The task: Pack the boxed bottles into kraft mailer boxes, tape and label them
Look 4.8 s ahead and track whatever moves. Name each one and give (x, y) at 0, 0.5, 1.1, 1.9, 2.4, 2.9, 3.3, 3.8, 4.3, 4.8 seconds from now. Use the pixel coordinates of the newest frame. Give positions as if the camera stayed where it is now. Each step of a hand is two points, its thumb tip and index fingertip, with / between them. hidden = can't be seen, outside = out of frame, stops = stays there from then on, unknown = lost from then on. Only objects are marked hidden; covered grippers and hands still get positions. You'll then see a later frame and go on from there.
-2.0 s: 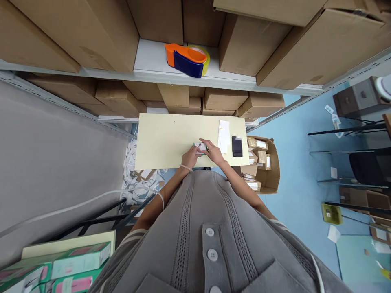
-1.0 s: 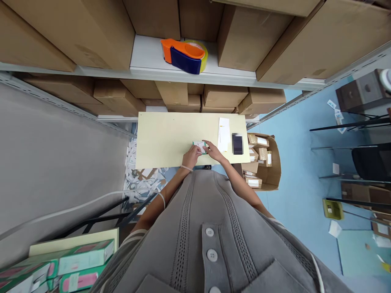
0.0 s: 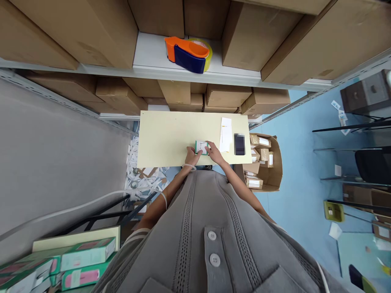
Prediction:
left hand: (202, 151)/(194, 150) (201, 151)/(196, 150) (201, 149)/(199, 143) (199, 148)/(199, 147) (198, 145)/(197, 147) (199, 147)/(197, 147) (199, 147)/(197, 147) (198, 146)/(198, 147) (201, 148)/(201, 142) (197, 140)/(197, 146)
right hand: (206, 147)/(204, 142) (206, 147)/(205, 142) (206, 146)/(204, 141) (205, 146)/(203, 141) (206, 146)/(204, 141) (206, 146)/(204, 141) (206, 146)/(203, 141) (206, 146)/(204, 140) (203, 145)/(206, 140) (206, 138)/(203, 145)

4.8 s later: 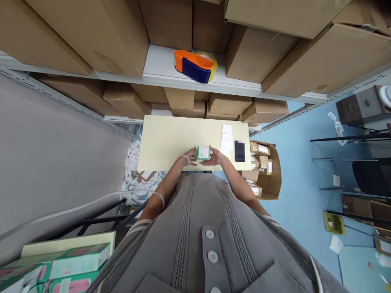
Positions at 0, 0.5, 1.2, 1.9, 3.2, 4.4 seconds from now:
green and white bottle box: (203, 153) (188, 146) (149, 121) (152, 123) stops
left hand: (199, 146)/(198, 151) (182, 135)/(184, 143) (156, 125)/(141, 120) (154, 140)/(142, 140) outside outside
right hand: (208, 144)/(204, 150) (182, 143)/(184, 134) (181, 143)/(187, 138) (186, 150)/(189, 147) outside outside

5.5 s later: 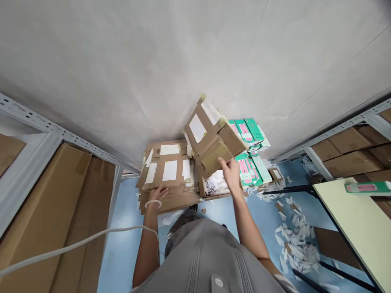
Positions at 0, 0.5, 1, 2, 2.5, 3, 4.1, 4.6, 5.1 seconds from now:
kraft mailer box with white labels: (212, 136) (248, 166) (343, 220) outside outside (378, 237) (383, 240) outside outside
right hand: (219, 158)/(219, 162) (288, 199)/(281, 197) outside outside outside outside outside outside outside

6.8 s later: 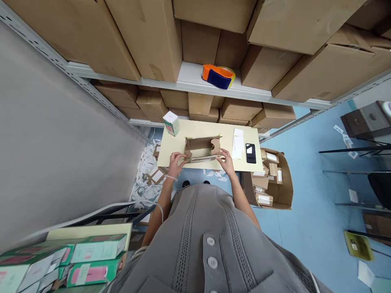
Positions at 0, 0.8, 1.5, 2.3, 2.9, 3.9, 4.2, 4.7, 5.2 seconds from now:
left hand: (187, 160)/(186, 157) (189, 157)/(185, 146) (190, 153)/(185, 144) (190, 153)/(186, 143) (191, 148)/(184, 138) (191, 147)/(191, 141) (191, 147)/(189, 141) (190, 149)/(186, 142) (190, 149)/(186, 142)
right hand: (216, 156)/(215, 155) (220, 149)/(217, 153) (212, 139)/(213, 132) (216, 149)/(217, 141) (220, 146)/(224, 137) (208, 149)/(216, 142) (208, 149)/(216, 142) (218, 141)/(219, 142) (219, 142)/(220, 143)

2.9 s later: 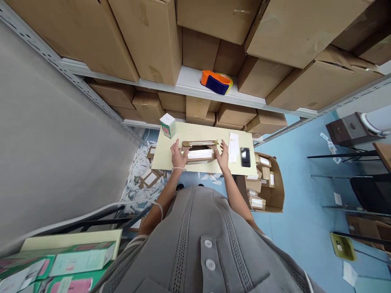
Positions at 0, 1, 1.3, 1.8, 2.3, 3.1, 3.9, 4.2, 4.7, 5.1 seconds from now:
left hand: (188, 150)/(181, 141) (188, 150)/(188, 144) (188, 150)/(186, 143) (187, 152)/(183, 144) (187, 152)/(183, 145) (185, 152)/(180, 144) (186, 151)/(177, 141) (185, 150)/(184, 142) (183, 150)/(184, 143) (199, 159)/(201, 146)
right hand: (217, 149)/(221, 141) (205, 152)/(213, 145) (205, 153)/(213, 145) (215, 144)/(215, 145) (216, 145)/(217, 146) (217, 145)/(216, 145) (218, 150)/(219, 148) (216, 149)/(215, 144) stops

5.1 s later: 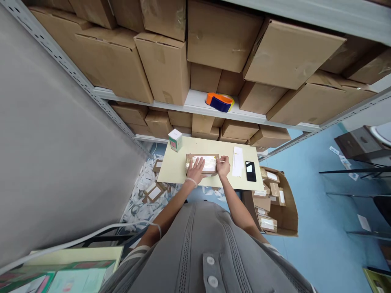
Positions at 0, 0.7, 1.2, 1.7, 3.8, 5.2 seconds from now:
kraft mailer box with white labels: (202, 164) (201, 158) (202, 158) (201, 160) (204, 163) (208, 158)
orange and blue tape dispenser: (219, 103) (217, 102) (223, 99) (219, 150) (200, 155) (238, 154)
left hand: (204, 172)/(206, 160) (195, 166)/(204, 155) (195, 169)/(204, 155) (203, 167)/(204, 157) (195, 165)/(188, 155) (196, 169)/(197, 150)
right hand: (219, 160)/(221, 158) (222, 106)/(225, 102) (227, 104)/(225, 107) (222, 139)/(228, 149) (201, 143)/(210, 152) (240, 147)/(246, 153)

